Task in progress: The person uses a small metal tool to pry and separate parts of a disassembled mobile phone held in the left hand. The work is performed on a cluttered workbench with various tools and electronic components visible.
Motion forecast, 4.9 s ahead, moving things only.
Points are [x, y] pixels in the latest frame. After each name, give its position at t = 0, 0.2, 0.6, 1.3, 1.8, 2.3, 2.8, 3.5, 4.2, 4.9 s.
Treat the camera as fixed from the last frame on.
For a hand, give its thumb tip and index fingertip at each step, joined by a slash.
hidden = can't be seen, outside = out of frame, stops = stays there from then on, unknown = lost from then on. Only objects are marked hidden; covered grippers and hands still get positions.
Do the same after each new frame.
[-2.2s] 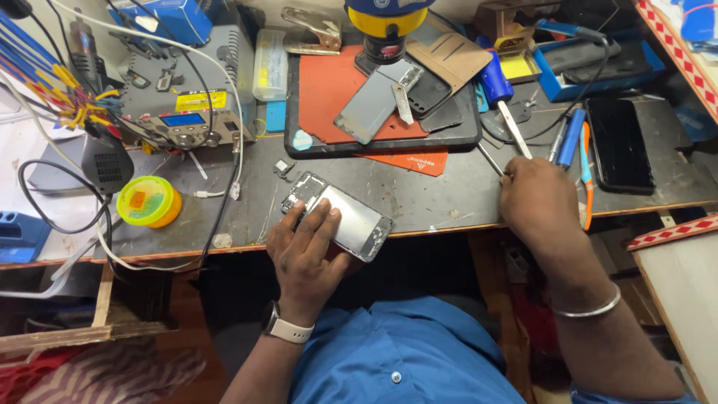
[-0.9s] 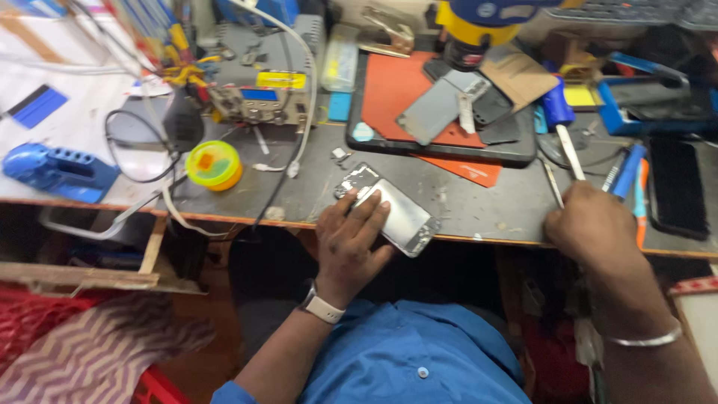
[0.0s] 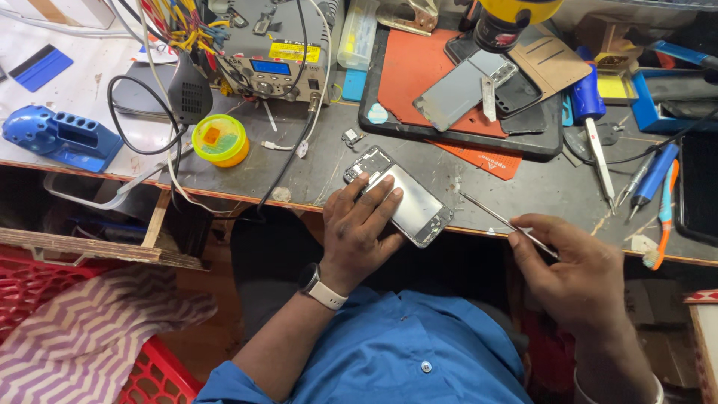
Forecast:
thin metal pry tool: [508, 224] [498, 230] [492, 247] [497, 253] [493, 244] [497, 236] [497, 233] [484, 215] [467, 206] [436, 187]
right hand: [514, 237]/[519, 215] [504, 245]/[503, 226] [492, 256]/[492, 238] [490, 253]/[495, 242] [489, 249]/[496, 240] [485, 238]/[491, 230] [490, 233]/[494, 225] [477, 212]/[484, 209] [464, 203]/[468, 203] [447, 190]/[443, 186]

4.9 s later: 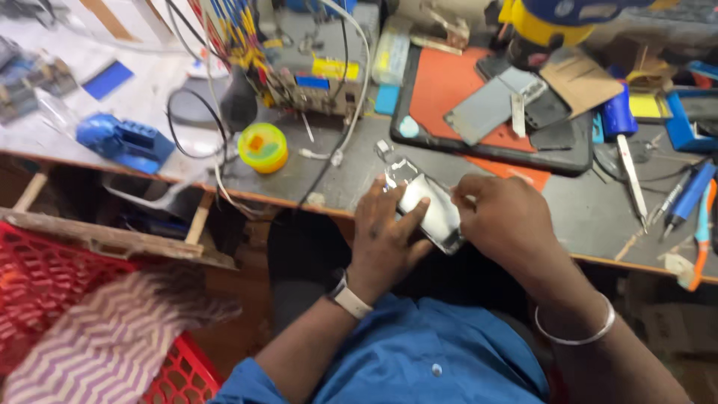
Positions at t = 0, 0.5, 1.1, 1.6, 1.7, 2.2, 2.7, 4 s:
thin metal pry tool: [455, 194] [482, 212] [441, 187] [447, 195] [432, 178] [441, 192] [522, 203] [508, 248]
left hand: [430, 241]/[426, 201] [432, 243]/[426, 202] [431, 246]/[426, 205] [432, 244]/[428, 202] [427, 246]/[425, 203] [428, 248]/[427, 205] [432, 247]/[430, 204] [428, 228]/[410, 189]
right hand: [466, 198]/[462, 195] [471, 210]/[472, 206] [455, 198]/[448, 193] [450, 198]/[448, 192] [436, 184]/[434, 178] [445, 198]/[442, 189] [536, 218]/[529, 207] [481, 233]/[484, 224]

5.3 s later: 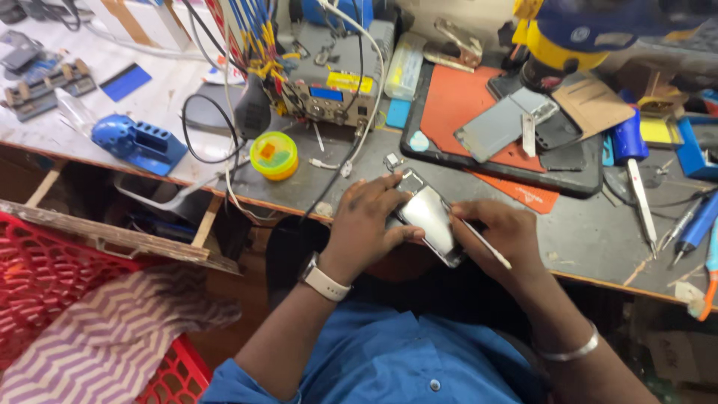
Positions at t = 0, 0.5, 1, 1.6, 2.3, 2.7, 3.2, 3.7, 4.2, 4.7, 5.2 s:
thin metal pry tool: [477, 233] [485, 237] [451, 213] [455, 220] [453, 217] [443, 206] [452, 214] [452, 209] [455, 212] [464, 215] [450, 204]
right hand: [456, 223]/[458, 211] [451, 216]/[455, 207] [433, 206]/[436, 195] [432, 203]/[436, 194] [433, 207]/[437, 199] [428, 203]/[432, 196] [428, 200]/[433, 193] [431, 201]/[436, 196] [432, 203]/[436, 193] [435, 203]/[439, 193] [427, 195]/[432, 185]

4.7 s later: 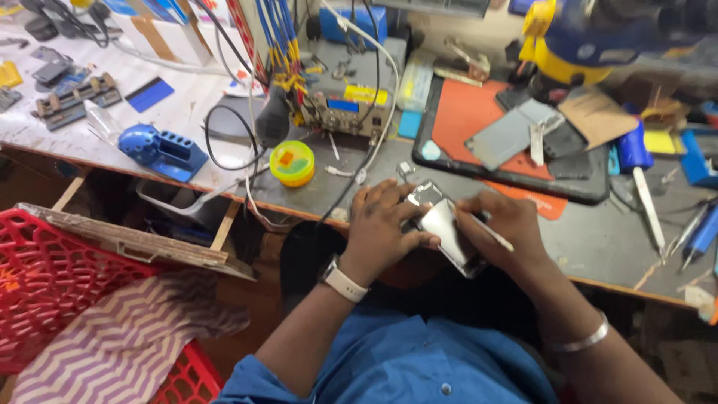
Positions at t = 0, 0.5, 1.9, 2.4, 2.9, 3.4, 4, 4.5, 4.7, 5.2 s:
thin metal pry tool: [484, 226] [470, 215] [481, 220] [468, 209] [470, 202] [475, 194] [468, 192] [466, 192] [470, 189] [510, 206]
right hand: [455, 215]/[459, 205] [448, 206]/[452, 197] [454, 206]/[457, 198] [447, 206]/[451, 197] [441, 198]/[444, 192] [439, 192]/[442, 188] [437, 186]/[442, 186] [439, 183]/[446, 183] [437, 184]/[445, 184] [478, 186]/[477, 178]

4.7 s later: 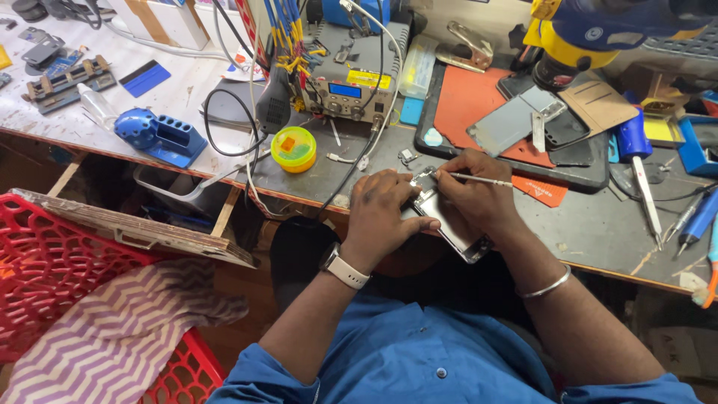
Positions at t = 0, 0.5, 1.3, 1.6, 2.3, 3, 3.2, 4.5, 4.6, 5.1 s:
disassembled phone frame with silver plate: [449, 214] [451, 214] [451, 216] [456, 214] [459, 215] [461, 214] [465, 216] [453, 208] stops
thin metal pry tool: [472, 177] [512, 193] [491, 252] [501, 245] [506, 243] [542, 242] [536, 257] [552, 252] [549, 253] [518, 266]
left hand: [438, 226]/[417, 191] [436, 220]/[417, 192] [429, 164]/[417, 161] [444, 180]/[435, 168] [443, 178]/[425, 169] [444, 246]/[428, 185] [448, 249]/[448, 188] [466, 242]/[456, 191] [468, 241]/[454, 177] [468, 242]/[454, 188]
right hand: [440, 172]/[448, 172] [480, 173]/[480, 166] [455, 259]/[476, 237] [466, 253]/[483, 226] [468, 254]/[486, 229] [516, 223]/[517, 201] [496, 263]/[517, 222] [511, 232]/[519, 227] [509, 230]/[519, 230] [501, 233]/[510, 237]

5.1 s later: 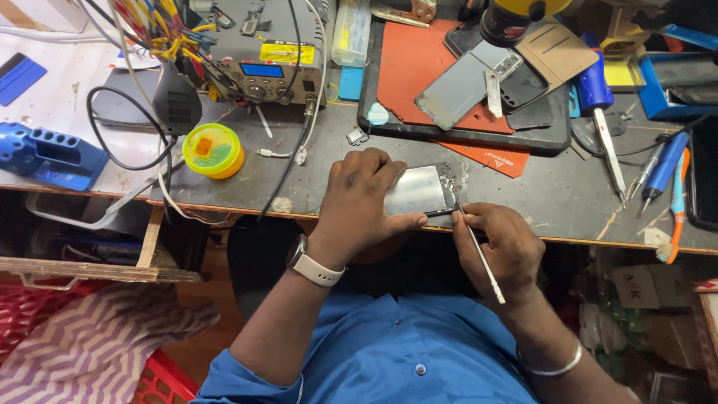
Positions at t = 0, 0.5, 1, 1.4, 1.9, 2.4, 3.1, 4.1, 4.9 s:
thin metal pry tool: [479, 249] [477, 245] [473, 229] [478, 242] [479, 242] [485, 246] [483, 247] [472, 229] [478, 230]
right hand: [458, 214]/[468, 218] [456, 209]/[468, 218] [451, 196]/[462, 199] [455, 209]/[467, 216] [459, 206]/[472, 216] [461, 211]/[471, 215] [460, 211]/[472, 219] [456, 199]/[468, 207] [456, 198]/[465, 199]

